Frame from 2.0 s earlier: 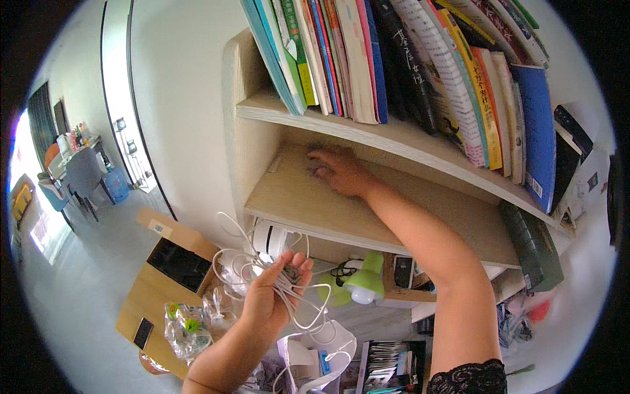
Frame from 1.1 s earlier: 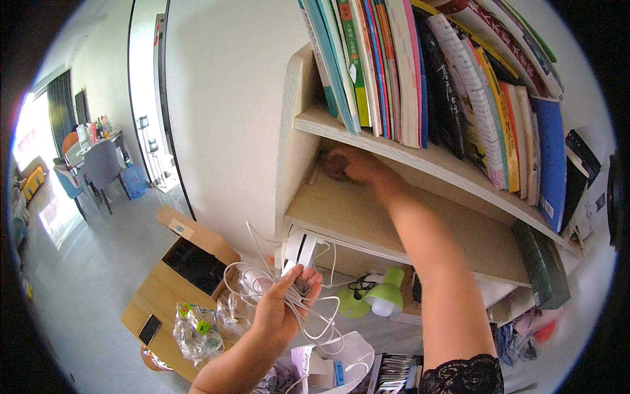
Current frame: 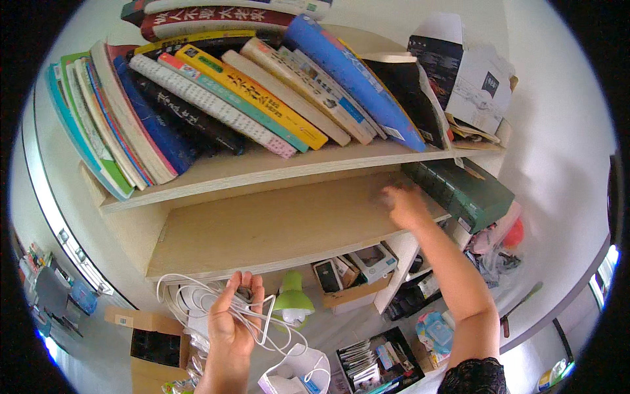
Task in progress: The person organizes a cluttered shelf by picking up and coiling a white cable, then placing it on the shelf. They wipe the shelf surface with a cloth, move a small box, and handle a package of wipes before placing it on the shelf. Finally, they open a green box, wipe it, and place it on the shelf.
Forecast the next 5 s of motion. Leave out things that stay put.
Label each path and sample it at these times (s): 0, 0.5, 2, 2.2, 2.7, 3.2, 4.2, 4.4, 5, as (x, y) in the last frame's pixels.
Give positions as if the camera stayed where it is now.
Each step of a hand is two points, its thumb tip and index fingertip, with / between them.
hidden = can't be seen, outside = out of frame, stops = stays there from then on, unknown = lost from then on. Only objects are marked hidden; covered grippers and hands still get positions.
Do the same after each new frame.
white cable with inline switch: (239, 305) (254, 248) (230, 262) (203, 287) (203, 338) (252, 372) (276, 387) (281, 385) (284, 380)
pinkish-brown cleaning cloth: (386, 195) (384, 178) (304, 248) (302, 215) (252, 222) (314, 305) (352, 284) (349, 321) hidden
left hand: (232, 280)/(238, 275) (247, 223)/(249, 222) (216, 236)/(222, 233) (193, 260)/(199, 257) (192, 313)/(196, 309) (239, 351)/(244, 346) (261, 366)/(267, 361) (266, 367)/(273, 362) (275, 357)/(283, 353)
right hand: (392, 208)/(383, 194) (384, 169)/(383, 155) (333, 259)/(310, 249) (314, 215)/(297, 208) (262, 223)/(245, 215) (332, 301)/(318, 289) (367, 261)/(348, 253) (351, 299)/(339, 303) (317, 343)/(320, 340)

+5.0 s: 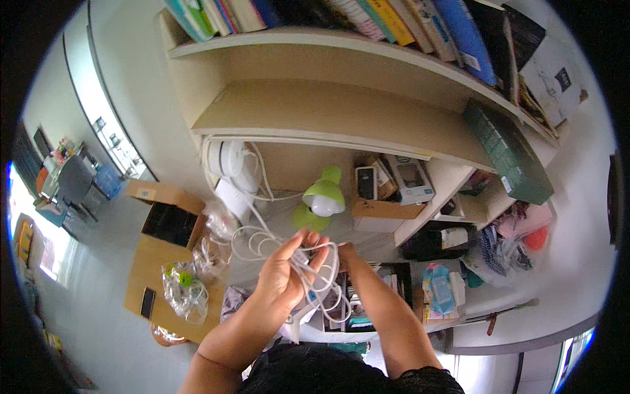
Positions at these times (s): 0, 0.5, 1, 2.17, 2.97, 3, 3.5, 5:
white cable with inline switch: (301, 263) (306, 262) (313, 266) (273, 255) (289, 258) (290, 257) (290, 255) (212, 303)
left hand: (304, 234)/(312, 233) (292, 228)/(309, 230) (296, 235)/(309, 246) (268, 223)/(274, 229) (285, 229)/(291, 234) (285, 229)/(291, 234) (265, 228)/(289, 229) (202, 342)/(196, 328)
right hand: (334, 252)/(337, 250) (319, 279)/(327, 249) (355, 240)/(341, 241) (407, 258)/(403, 252) (399, 273)/(399, 271) (398, 273)/(399, 271) (316, 285)/(317, 257) (326, 303)/(319, 295)

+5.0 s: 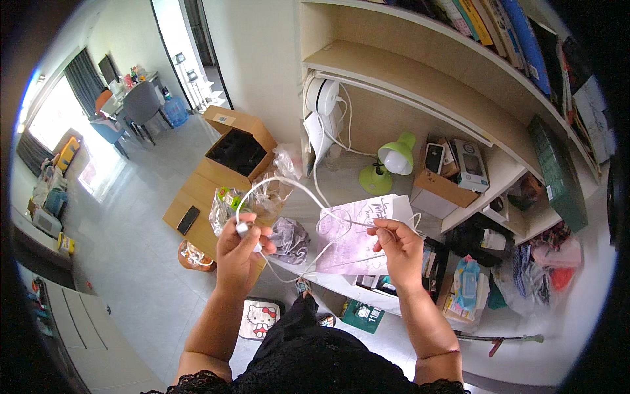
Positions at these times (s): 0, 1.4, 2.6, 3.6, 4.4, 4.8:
white cable with inline switch: (281, 197) (280, 97) (310, 93) (338, 178) (323, 178) (298, 169)
left hand: (255, 231)/(253, 218) (160, 94)/(185, 86) (267, 141)/(271, 147) (342, 177)/(345, 184) (322, 191)/(319, 195) (290, 156)/(292, 150)
right hand: (380, 230)/(375, 221) (384, 167)/(378, 162) (405, 17)/(423, 35) (333, 239)/(332, 220) (432, 174)/(418, 184) (398, 217)/(400, 207)

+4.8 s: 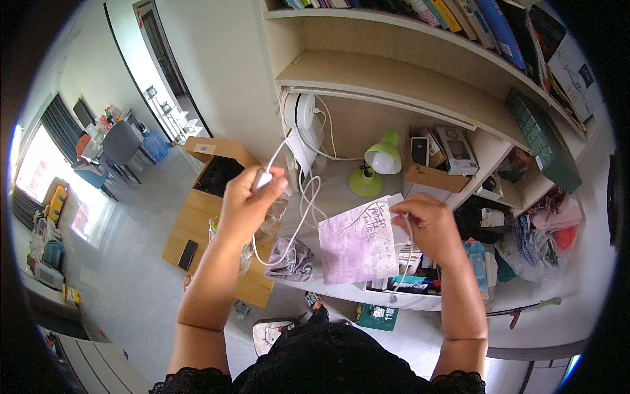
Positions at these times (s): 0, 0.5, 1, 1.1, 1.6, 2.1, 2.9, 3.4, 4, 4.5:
white cable with inline switch: (290, 192) (280, 184) (378, 148) (379, 137) (350, 169) (278, 218) (267, 191) (271, 178) (250, 170) (286, 171)
left hand: (280, 180)/(280, 174) (234, 101)/(257, 92) (407, 150)/(392, 127) (409, 153)/(394, 129) (332, 210)/(327, 193) (225, 221)/(250, 218) (241, 179)/(249, 177) (245, 136)/(252, 133) (247, 136)/(254, 125) (269, 155)/(287, 154)
right hand: (397, 221)/(397, 211) (380, 271)/(374, 268) (393, 211)/(415, 182) (412, 179)/(414, 171) (376, 177)/(376, 169) (344, 225)/(342, 217) (308, 246)/(305, 233) (317, 241)/(333, 203) (314, 193)/(311, 186) (293, 167)/(292, 157)

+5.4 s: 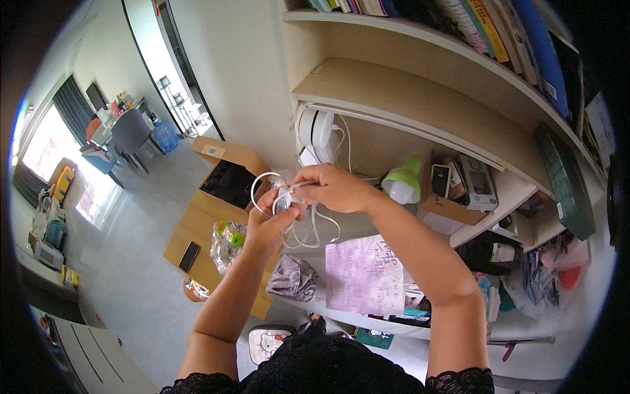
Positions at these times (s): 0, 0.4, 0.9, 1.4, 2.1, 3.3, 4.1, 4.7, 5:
white cable with inline switch: (290, 202) (265, 183) (265, 178) (257, 175) (272, 196) (299, 176) (307, 79) (346, 72) (340, 73)
left hand: (295, 212)/(292, 191) (265, 178)/(264, 179) (272, 184)/(270, 172) (260, 150)/(257, 145) (273, 185)/(276, 184) (305, 176)/(302, 176) (320, 64)/(328, 67) (331, 66)/(330, 63) (329, 57)/(329, 53)
right hand: (299, 198)/(295, 194) (317, 163)/(315, 150) (291, 185)/(291, 178) (351, 164)/(351, 163) (322, 190)/(317, 191) (316, 189)/(315, 179) (344, 94)/(341, 92) (357, 67)/(357, 58) (337, 85)/(348, 58)

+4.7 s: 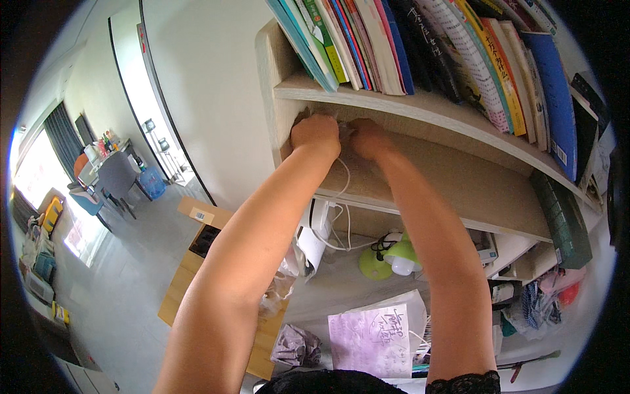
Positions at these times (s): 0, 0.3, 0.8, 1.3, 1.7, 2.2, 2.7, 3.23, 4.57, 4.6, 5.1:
white cable with inline switch: (341, 143) (336, 149) (335, 128) (328, 148) (335, 133) (334, 140) (336, 155) stops
purple and white paper bag: (374, 337) (374, 337) (374, 337) (374, 337) (374, 337) (374, 337) (374, 337) (368, 321) (371, 343) stops
black and white open box of packets: (423, 355) (423, 355) (423, 355) (423, 355) (423, 355) (423, 355) (423, 355) (429, 346) (523, 310) (522, 303) (440, 181)
left hand: (325, 140)/(323, 134) (323, 130)/(322, 124) (325, 168)/(329, 145) (336, 191)/(329, 171) (339, 173)/(346, 154) (336, 181)/(336, 170) (373, 243)/(381, 218) (389, 376)/(394, 365) (490, 333)/(462, 299) (487, 322)/(460, 289) (389, 176)/(359, 191)
right hand: (352, 135)/(351, 122) (335, 169)/(343, 129) (312, 149)/(330, 128) (320, 141)/(317, 129) (337, 135)/(336, 128) (405, 167)/(399, 154) (491, 282)/(492, 265) (451, 362)/(454, 360) (543, 335)/(538, 348) (545, 326)/(539, 339) (491, 205)/(487, 215)

